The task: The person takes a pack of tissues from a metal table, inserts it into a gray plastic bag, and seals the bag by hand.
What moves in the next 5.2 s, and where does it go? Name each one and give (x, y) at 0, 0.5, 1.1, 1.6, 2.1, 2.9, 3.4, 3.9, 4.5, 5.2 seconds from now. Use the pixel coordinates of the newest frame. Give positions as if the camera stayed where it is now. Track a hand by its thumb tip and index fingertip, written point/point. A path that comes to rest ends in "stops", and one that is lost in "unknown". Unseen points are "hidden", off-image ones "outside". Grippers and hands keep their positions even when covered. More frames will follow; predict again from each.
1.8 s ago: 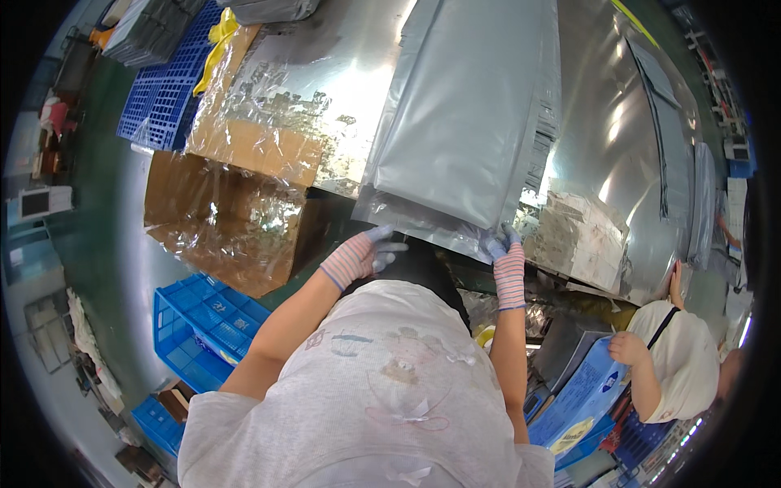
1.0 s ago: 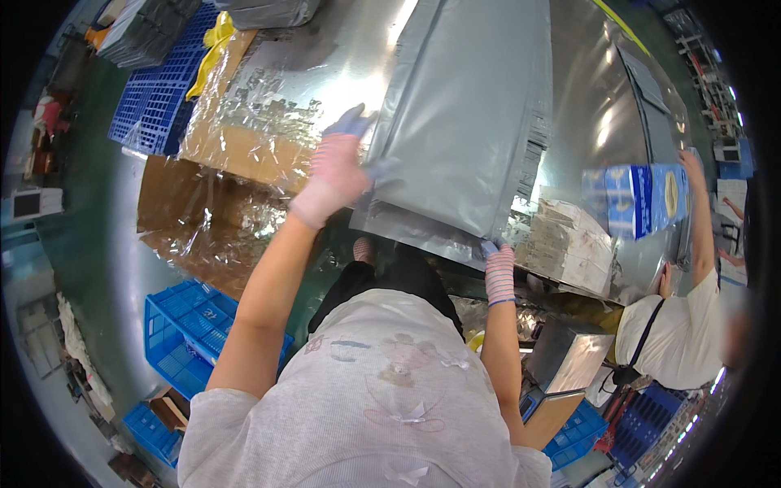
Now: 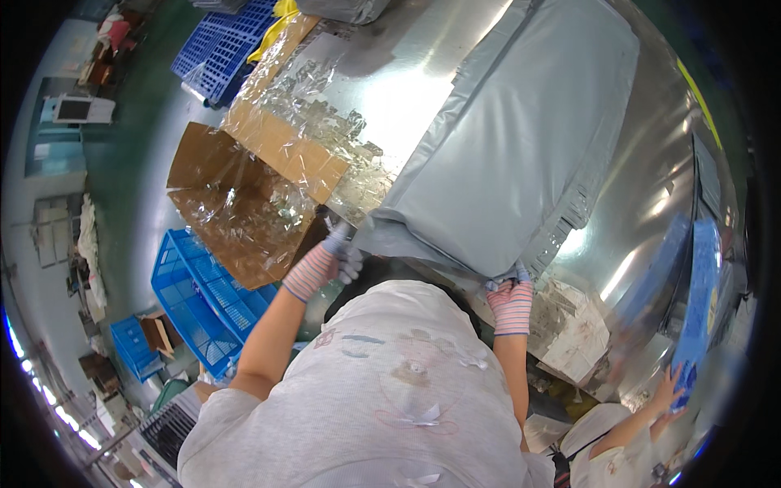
gray plastic mailing bag: (512, 140) (520, 131) (524, 96) outside outside outside outside outside hidden hidden
gray plastic mailing bag: hidden hidden hidden hidden outside (546, 119) (571, 104) (576, 83) (599, 73) (593, 59)
left hand: (353, 239)/(353, 256) (404, 154)/(414, 164) (428, 125)/(454, 113) outside outside (458, 201)/(473, 168) (515, 163)/(520, 131) (545, 118)/(544, 88) (541, 71)/(539, 65) (547, 127)/(550, 98)
right hand: (516, 261)/(510, 258) (532, 248)/(522, 250) (542, 209)/(527, 199) (476, 56)/(521, 25) outside (492, 252)/(497, 256) (554, 228)/(555, 225) (572, 201)/(567, 202) (566, 172)/(565, 169) (538, 240)/(547, 240)

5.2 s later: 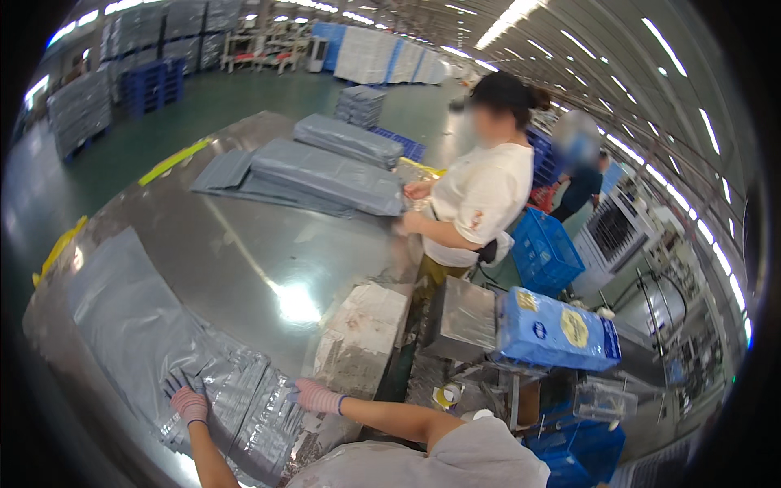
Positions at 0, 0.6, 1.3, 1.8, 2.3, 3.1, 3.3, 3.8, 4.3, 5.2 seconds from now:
blue Manhua tissue pack: (559, 329) (542, 326) (526, 335) (423, 372) (309, 374) (304, 348) (309, 361) (339, 424) (338, 442) outside
left hand: (197, 382)/(175, 372) (269, 447)/(241, 433) (311, 427)/(292, 418) (295, 434)/(282, 423) (294, 442)/(283, 437) (287, 399)/(283, 394) (287, 439)/(287, 429) outside outside/(291, 485) outside
right hand: (287, 395)/(287, 383) (453, 319)/(453, 314) (421, 363)/(420, 359) (233, 399)/(229, 391) (309, 313)/(313, 311) (348, 363)/(340, 369) (347, 383)/(331, 392) (396, 436)/(368, 454) (382, 448)/(352, 461) outside/(289, 438)

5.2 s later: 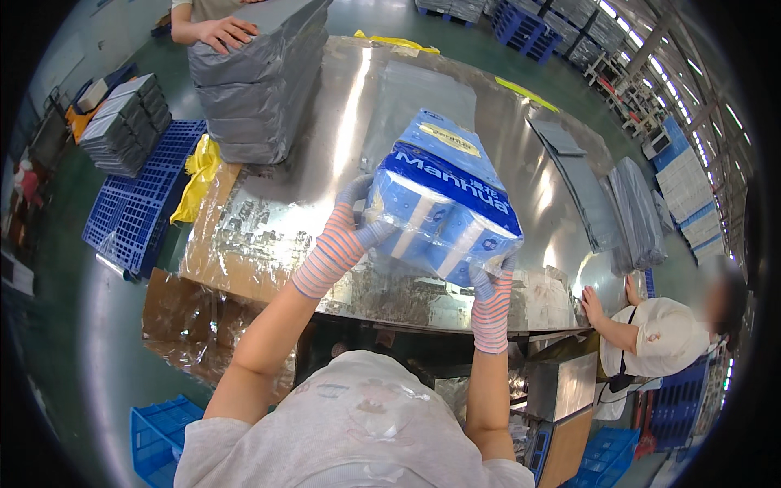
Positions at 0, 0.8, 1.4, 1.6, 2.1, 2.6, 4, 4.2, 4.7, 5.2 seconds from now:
gray plastic mailing bag: (421, 98) (421, 98) (450, 125) (441, 129) (445, 133) (457, 132) (432, 223) (433, 231) (434, 230) (416, 225)
blue Manhua tissue pack: (442, 189) (424, 259) (401, 264) (401, 264) (401, 264) (401, 264) hidden hidden hidden hidden
left hand: (396, 227)/(375, 180) (371, 280)/(368, 273) (358, 206)/(356, 196) (370, 173)/(369, 163) (368, 157)/(364, 151) (365, 202)/(362, 200) (395, 318)/(390, 312) (413, 326)/(410, 320) (415, 331)/(414, 329) (189, 338)/(186, 331)
right hand: (469, 267)/(504, 234) (483, 288)/(476, 291) (461, 197)/(459, 199) (459, 178)/(458, 177) (464, 186)/(465, 184) (462, 211)/(459, 209) (435, 332)/(434, 328) (436, 333)/(433, 329) (438, 335)/(433, 331) (446, 330)/(451, 320)

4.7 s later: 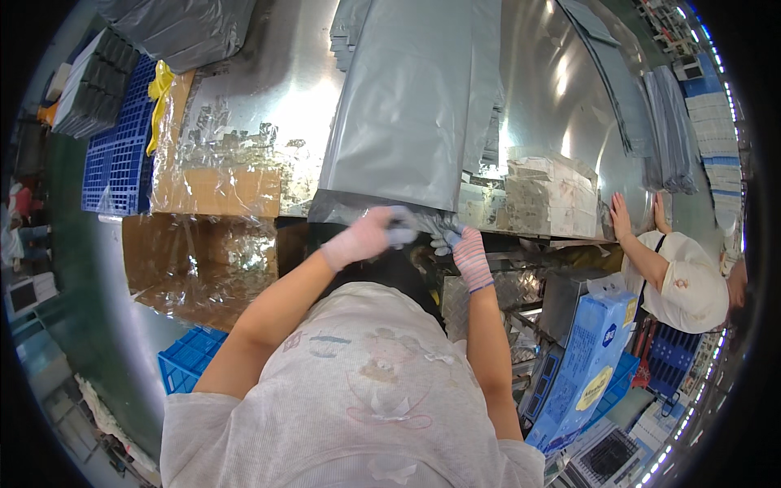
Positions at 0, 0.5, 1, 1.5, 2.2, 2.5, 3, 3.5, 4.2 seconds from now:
gray plastic mailing bag: (405, 98) (404, 105) (403, 101) (422, 79) (413, 61) (413, 61) (412, 65) (411, 52) outside
left hand: (410, 236)/(410, 232) (170, 278)/(166, 272) (264, 176)/(247, 144) (378, 167)/(380, 107) (310, 212)/(320, 226) (314, 184)/(324, 201) (326, 118)/(338, 118) (354, 79)/(369, 93) (200, 13)/outside
right hand: (445, 234)/(438, 227) (454, 228)/(460, 214) (465, 219)/(457, 215) (462, 195)/(450, 201) (474, 156)/(468, 161) (474, 157)/(467, 160) (479, 144)/(481, 155) (469, 108)/(449, 116) (479, 29)/outside

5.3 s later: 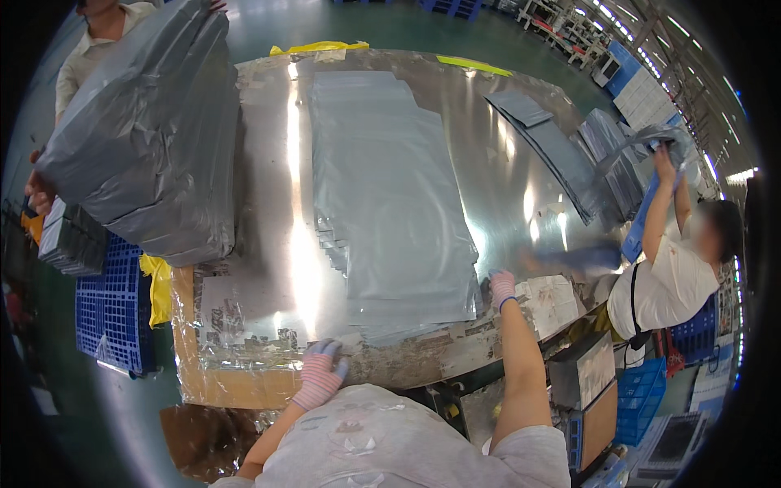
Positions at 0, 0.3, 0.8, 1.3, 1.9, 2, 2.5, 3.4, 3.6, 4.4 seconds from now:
gray plastic mailing bag: (397, 207) (406, 204) (399, 180) (391, 119) (406, 137) stops
blue Manhua tissue pack: hidden hidden hidden hidden (622, 397) (621, 393) (612, 384) (597, 382) (573, 362) (471, 260)
left hand: (346, 360)/(339, 343) (403, 325)/(394, 303) (425, 258)/(409, 235) (390, 175)/(374, 173) (375, 291)/(358, 267) (397, 301)/(380, 275) (421, 322)/(412, 303) (306, 376)/(294, 370) (282, 394)/(276, 395) (315, 425)/(305, 418)
right hand: (491, 273)/(489, 277) (472, 241)/(472, 245) (441, 161)/(443, 165) (464, 172)/(463, 165) (574, 373)/(578, 365) (578, 377)/(581, 370) (584, 346)/(584, 345) (569, 358)/(568, 356) (537, 313)/(534, 312) (513, 274)/(516, 277)

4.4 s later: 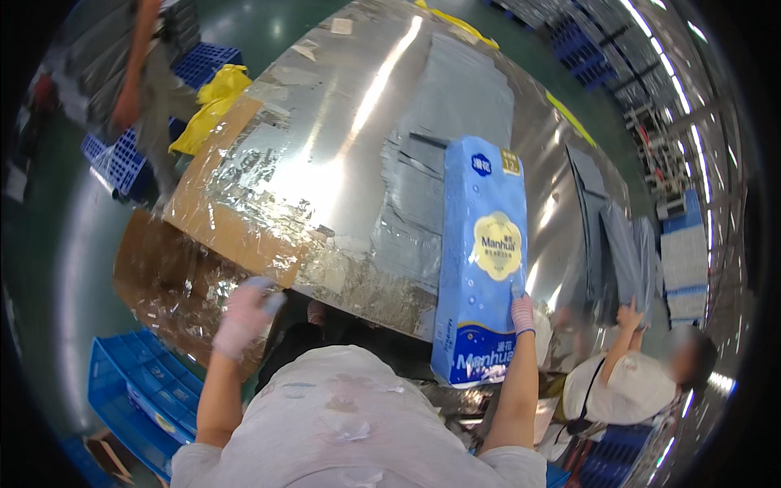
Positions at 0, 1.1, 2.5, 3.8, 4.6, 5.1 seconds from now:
gray plastic mailing bag: (464, 98) (464, 98) (464, 98) (482, 98) (478, 129) (451, 195)
blue Manhua tissue pack: (486, 259) (480, 245) (447, 243) (417, 224) (417, 224) hidden
left hand: (281, 300)/(274, 289) (406, 315)/(403, 233) (409, 247)/(402, 234) (422, 107)/(424, 102) (395, 185)/(398, 179) (398, 298)/(400, 287)
right hand: (516, 289)/(514, 296) (458, 367)/(475, 341) (469, 296)/(477, 279) (503, 140)/(502, 139) (476, 225)/(474, 225) (410, 334)/(410, 341)

